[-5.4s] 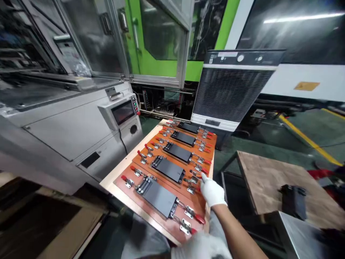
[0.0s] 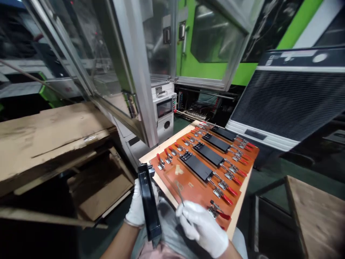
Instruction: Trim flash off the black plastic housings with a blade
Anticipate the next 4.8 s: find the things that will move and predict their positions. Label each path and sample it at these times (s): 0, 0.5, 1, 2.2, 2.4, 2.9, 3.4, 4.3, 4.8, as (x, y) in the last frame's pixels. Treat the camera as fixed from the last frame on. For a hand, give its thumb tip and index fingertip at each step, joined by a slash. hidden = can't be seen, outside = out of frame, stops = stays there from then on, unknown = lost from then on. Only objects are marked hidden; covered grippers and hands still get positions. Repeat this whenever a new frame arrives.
black plastic housing: (149, 204) (128, 211) (118, 217) (137, 219) (138, 218) (149, 217) (142, 212) (143, 216) (143, 215)
thin metal blade tool: (182, 199) (152, 237) (141, 230) (150, 206) (142, 245) (145, 184) (148, 204) (154, 185) (157, 177)
left hand: (140, 181)/(149, 187) (113, 187)/(128, 193) (104, 193)/(120, 197) (130, 190)/(139, 201) (130, 188)/(138, 198) (134, 196)/(140, 193) (132, 186)/(144, 190) (137, 192)/(148, 193) (139, 194)/(148, 195)
right hand: (183, 208)/(177, 217) (162, 250)/(158, 240) (147, 225)/(148, 232) (161, 205)/(164, 213) (154, 239)/(161, 242) (151, 187)/(155, 196) (160, 202)/(154, 204) (162, 184)/(158, 192) (163, 182)/(160, 188)

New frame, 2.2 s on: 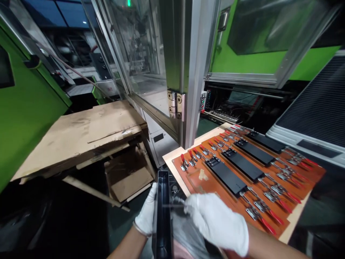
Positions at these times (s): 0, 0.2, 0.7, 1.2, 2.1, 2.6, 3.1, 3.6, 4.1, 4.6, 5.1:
black plastic housing: (163, 214) (164, 214) (174, 216) (167, 209) (168, 213) (169, 213) (168, 213) (170, 212) (173, 213) (173, 211) (171, 210)
thin metal blade tool: (177, 206) (168, 242) (173, 183) (176, 204) (182, 186) (185, 179) (182, 180) (184, 176) (185, 178) (196, 176) (193, 174)
left hand: (158, 184)/(166, 197) (157, 182)/(164, 194) (161, 192)/(166, 189) (159, 181)/(170, 188) (164, 188)/(174, 192) (166, 191)/(174, 194) (165, 187)/(175, 193) (167, 185)/(175, 193) (170, 181)/(177, 195) (170, 180)/(178, 192) (169, 179)/(177, 191)
right hand: (189, 209)/(192, 217) (180, 241)/(188, 247) (179, 188)/(183, 198) (188, 205)/(182, 206) (190, 187)/(186, 195) (191, 185)/(188, 190) (191, 183)/(190, 189) (192, 183)/(190, 189) (193, 188)/(189, 194) (196, 180)/(199, 184) (198, 182)/(198, 182)

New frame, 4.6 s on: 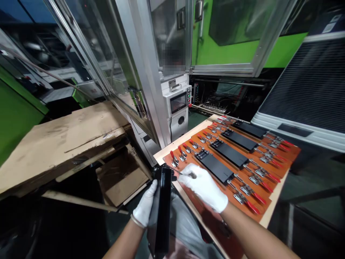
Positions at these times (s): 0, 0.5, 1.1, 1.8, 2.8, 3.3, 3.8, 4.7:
black plastic housing: (161, 210) (159, 209) (157, 199) (144, 183) (133, 177) (145, 183) (147, 185) (151, 188)
thin metal blade tool: (180, 173) (178, 170) (163, 203) (157, 198) (151, 204) (158, 199) (162, 210) (165, 193)
left hand: (158, 179)/(165, 191) (157, 178)/(164, 189) (151, 172)/(159, 183) (134, 166)/(145, 166) (116, 170)/(126, 164) (133, 168)/(143, 169) unknown
right hand: (179, 177)/(183, 180) (183, 178)/(183, 178) (174, 203)/(170, 210) (169, 205)/(161, 211) (163, 203)/(155, 204) (173, 201)/(161, 204) (173, 204)/(162, 208) (179, 198)/(172, 202)

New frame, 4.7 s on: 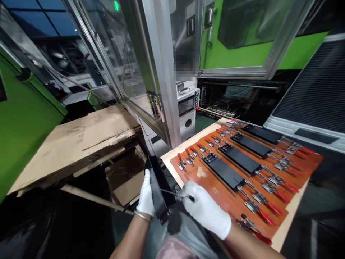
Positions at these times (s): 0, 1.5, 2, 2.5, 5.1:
black plastic housing: (159, 189) (175, 212) (165, 206) (168, 209) (170, 190)
thin metal blade tool: (174, 194) (183, 183) (184, 177) (179, 202) (173, 185)
left hand: (151, 171)/(161, 170) (171, 185)/(179, 190) (162, 183)/(175, 197) (160, 181)/(166, 184) (158, 178)/(162, 172)
right hand: (187, 200)/(181, 203) (192, 184)/(191, 191) (181, 188)/(177, 175) (181, 193)/(174, 180) (177, 193)/(169, 196)

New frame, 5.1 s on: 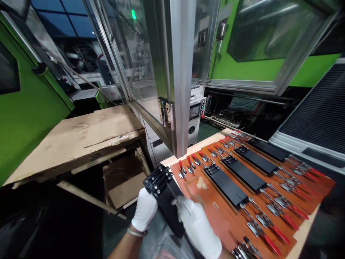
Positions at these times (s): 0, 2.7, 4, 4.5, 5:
black plastic housing: (169, 200) (173, 195) hidden hidden (178, 190)
thin metal blade tool: (173, 195) (179, 200) (175, 202) (174, 196) (177, 211)
right hand: (177, 204)/(168, 206) (188, 206)/(179, 212) (183, 209)/(173, 211) (178, 208)/(169, 211) (189, 207)/(181, 194)

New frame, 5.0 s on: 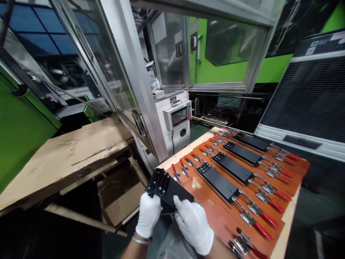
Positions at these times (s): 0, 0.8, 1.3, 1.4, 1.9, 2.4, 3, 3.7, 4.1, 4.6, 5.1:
black plastic housing: (169, 194) (172, 244) (163, 222) (162, 217) (158, 209) (159, 213) (160, 221) (167, 211) (165, 207) (165, 208) (167, 209)
thin metal blade tool: (170, 214) (189, 240) (176, 213) (176, 214) (174, 195) (178, 191) (179, 196) (177, 210) (175, 212) (176, 216) (182, 221)
right hand: (181, 208)/(173, 196) (187, 237)/(186, 252) (191, 213)/(183, 216) (189, 218)/(184, 225) (188, 205)/(187, 209) (190, 200)/(190, 205) (189, 198)/(192, 208) (192, 215)/(190, 228) (190, 217)/(187, 229) (190, 221)/(187, 233) (194, 225)/(190, 235)

